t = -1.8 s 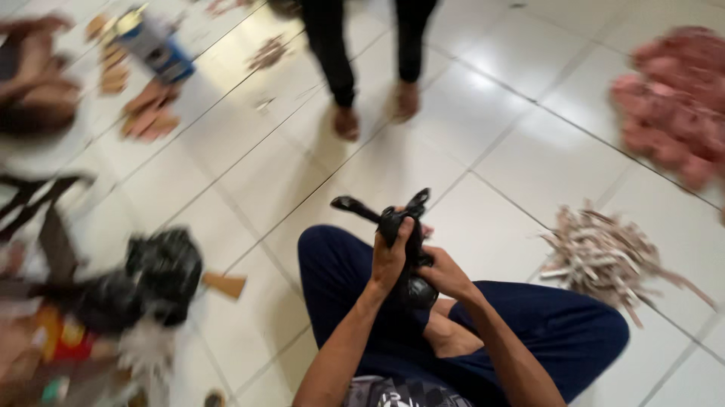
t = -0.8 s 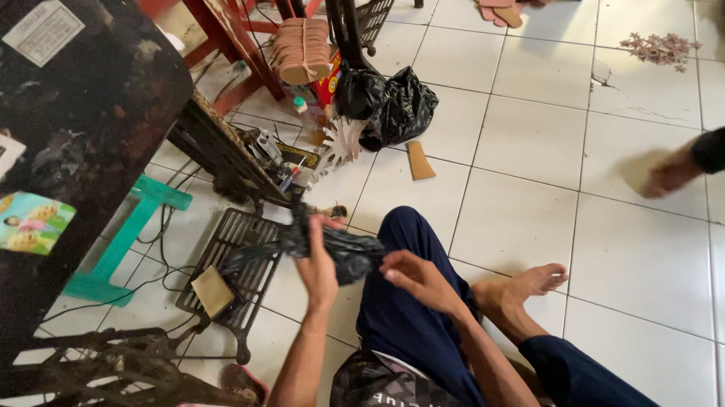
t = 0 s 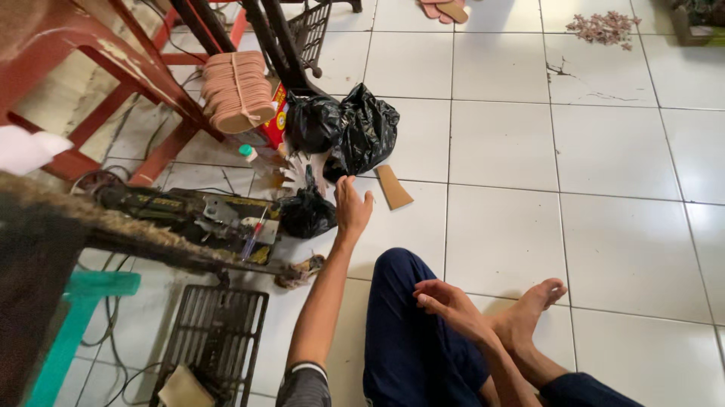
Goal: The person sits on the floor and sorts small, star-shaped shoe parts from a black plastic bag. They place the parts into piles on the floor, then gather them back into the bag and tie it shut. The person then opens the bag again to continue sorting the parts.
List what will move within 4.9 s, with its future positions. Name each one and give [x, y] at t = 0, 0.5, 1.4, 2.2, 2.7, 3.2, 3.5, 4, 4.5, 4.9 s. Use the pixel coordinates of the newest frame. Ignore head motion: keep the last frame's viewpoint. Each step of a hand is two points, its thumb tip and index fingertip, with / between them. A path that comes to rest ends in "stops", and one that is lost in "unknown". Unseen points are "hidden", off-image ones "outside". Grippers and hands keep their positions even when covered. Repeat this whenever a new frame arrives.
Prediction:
large open black plastic bag: [365, 130] [364, 131] [559, 255] [554, 251] [554, 251] [557, 256] [551, 257] [592, 337] [597, 369] [592, 368]
thick stack of star-shaped shoe parts: hidden [350, 140] [530, 263] [532, 257] [532, 257] [532, 250] [521, 255] [558, 334] [563, 359] [557, 355]
left hand: [369, 192]/[351, 175] [379, 158]/[378, 159] [497, 261]/[498, 259] [468, 254]/[470, 249] [556, 245]/[558, 230] [589, 220]/[567, 198] [558, 233]/[530, 188] [596, 322]/[586, 281] [598, 349]/[596, 301] [594, 345]/[595, 310]
right hand: [421, 298]/[415, 290] [425, 292]/[420, 289] [457, 320]/[450, 315] [568, 301]/[571, 295] [554, 301]/[552, 292] [531, 316]/[527, 308] [526, 329]/[529, 323] [547, 349]/[537, 362] [598, 365]/[630, 371] [588, 358]/[612, 361]

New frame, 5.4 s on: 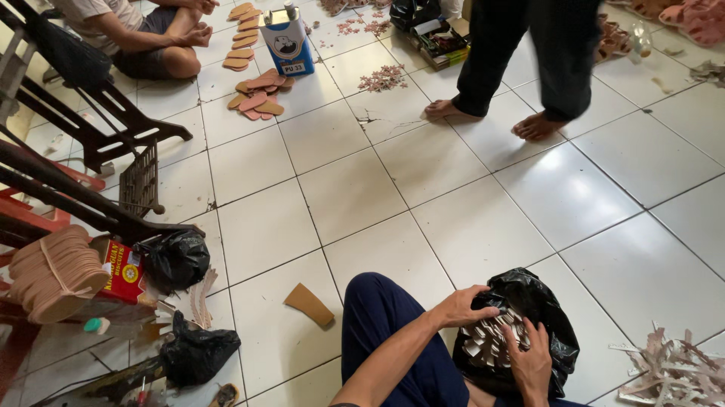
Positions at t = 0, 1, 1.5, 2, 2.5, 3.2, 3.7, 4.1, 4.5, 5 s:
large open black plastic bag: [518, 333] [504, 322] [502, 327] [494, 328] [486, 333] [486, 330] [482, 332] [481, 318] [481, 319] [474, 317]
thick stack of star-shaped shoe parts: [492, 339] [482, 331] [478, 333] [471, 337] [457, 339] [454, 344] [454, 341] [445, 342] [446, 347] [446, 356]
left hand: [498, 313]/[488, 287] [495, 297]/[485, 274] [475, 282]/[470, 283] [468, 278]/[464, 281] [470, 280]/[464, 285] [463, 272]/[464, 285] [454, 284]/[450, 302] [446, 271]/[453, 293] [441, 267]/[454, 282] [429, 262]/[443, 280]
right hand: [506, 328]/[526, 318] [504, 326]/[516, 307] [526, 303]/[528, 298] [484, 307]/[504, 301] [505, 317]/[516, 315] [457, 359]/[475, 338] [445, 369]/[477, 342] [449, 372]/[465, 325] [451, 379]/[469, 333] [449, 378]/[470, 337]

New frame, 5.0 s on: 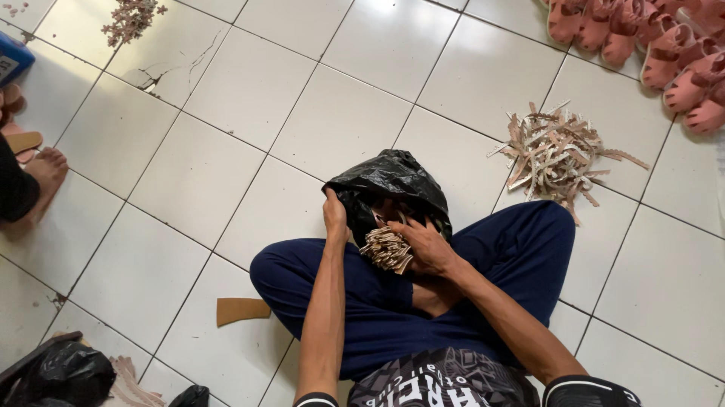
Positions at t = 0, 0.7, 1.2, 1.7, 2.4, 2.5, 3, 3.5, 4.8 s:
large open black plastic bag: [390, 201] [390, 194] [371, 202] [362, 199] [362, 199] [362, 199] [365, 200] [321, 193] [291, 177]
thick stack of star-shaped shoe parts: [387, 248] [388, 252] [443, 201] [430, 201] [473, 203] [469, 204] [474, 200] [460, 198] [366, 199]
left hand: [325, 184]/[348, 189] [360, 199]/[353, 196] [341, 205]/[325, 192] [393, 218]/[399, 207] [413, 217]/[418, 197] [398, 205]/[402, 202] [389, 213]/[391, 206] [313, 205]/[298, 211] [385, 213]/[363, 181]
right hand: [398, 265]/[392, 224] [395, 257]/[394, 233] [478, 188]/[443, 182] [429, 186]/[402, 180] [495, 195]/[447, 182] [499, 207]/[452, 186] [503, 195]/[461, 177] [484, 188]/[466, 182] [428, 198]/[426, 199]

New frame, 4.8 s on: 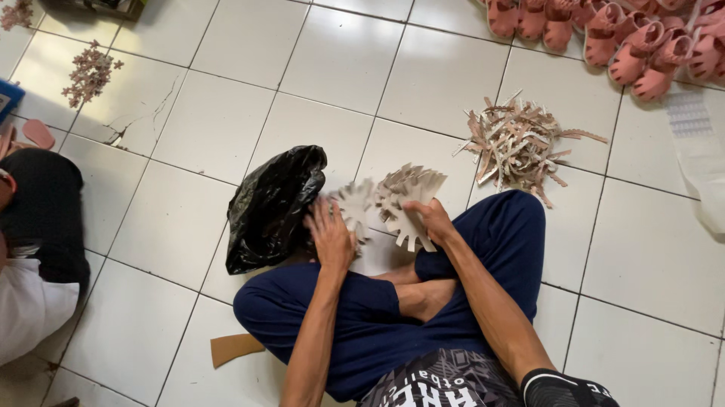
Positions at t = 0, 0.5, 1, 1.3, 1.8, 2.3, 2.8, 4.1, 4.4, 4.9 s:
thick stack of star-shaped shoe parts: [346, 215] [320, 222] stops
stack of star-shaped shoe parts: [408, 201] [371, 208] [364, 208] [365, 208] [354, 206] [357, 205] [361, 204] [363, 204] [352, 206] [373, 206]
left hand: [366, 226]/[339, 198] [357, 213]/[365, 210] [362, 214]/[365, 206] [361, 212]/[367, 207] [342, 209]/[349, 204] [357, 211]/[360, 204] [362, 212]/[358, 201] [365, 214]/[364, 203] [358, 214]/[358, 201] [365, 212]/[368, 207]
right hand: [405, 204]/[404, 204] [383, 216]/[396, 210] [388, 211]/[389, 206] [387, 206]/[390, 199] [420, 173]/[434, 163] [381, 206]/[385, 204] [408, 186]/[420, 170] [392, 207]/[392, 201] [421, 179]/[445, 161] [391, 202]/[391, 199]

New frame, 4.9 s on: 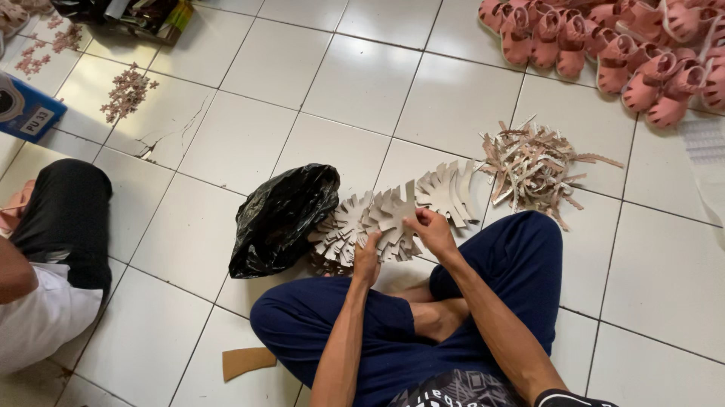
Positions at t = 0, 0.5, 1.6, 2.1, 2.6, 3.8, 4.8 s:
stack of star-shaped shoe parts: [387, 224] [379, 225] [374, 228] [394, 227] [450, 200] stops
left hand: [379, 229]/[382, 225] [382, 231]/[384, 226] [381, 231]/[383, 222] [389, 235]/[390, 233] [371, 228]/[364, 226] [368, 232]/[364, 222] [373, 225]/[378, 223]
right hand: [406, 220]/[406, 217] [434, 199]/[468, 176] [441, 199]/[466, 187] [406, 223]/[404, 222] [442, 192]/[472, 176] [443, 202]/[462, 192] [418, 216]/[431, 208]

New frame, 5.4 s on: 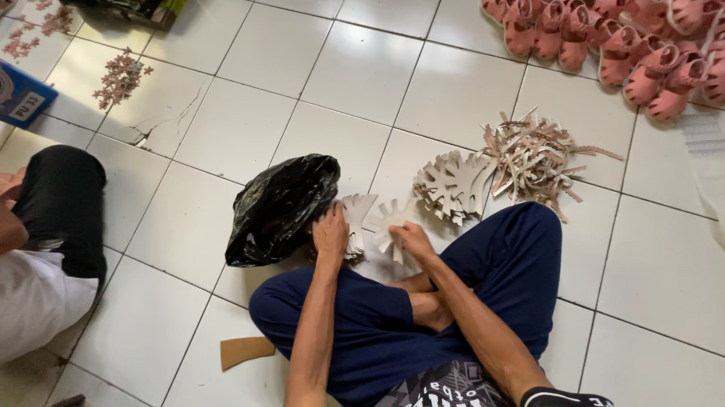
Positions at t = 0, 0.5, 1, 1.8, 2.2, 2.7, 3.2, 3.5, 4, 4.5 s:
large open black plastic bag: [282, 210] [293, 213] [291, 209] [316, 204] [316, 204] [328, 200] [334, 202] [334, 198] [343, 201] [340, 196]
thick stack of star-shaped shoe parts: [348, 228] [356, 238] [353, 233] [376, 234] [376, 233] [389, 231] [413, 211] [350, 216] [350, 191] [352, 193]
left hand: [345, 220]/[339, 201] [373, 229]/[364, 227] [343, 228]/[326, 239] [376, 229]/[360, 211] [377, 227]/[349, 211] [363, 226]/[349, 216] [295, 233]/[284, 226] [299, 210]/[296, 208] [302, 219]/[287, 217] [309, 222]/[299, 215]
right hand: [388, 224]/[389, 232] [447, 198]/[450, 191] [358, 220]/[378, 202] [369, 227]/[378, 228] [365, 228]/[370, 225] [378, 222]/[381, 226] [413, 194]/[405, 189] [345, 202]/[335, 209] [332, 208]/[342, 208] [384, 166]/[388, 175]

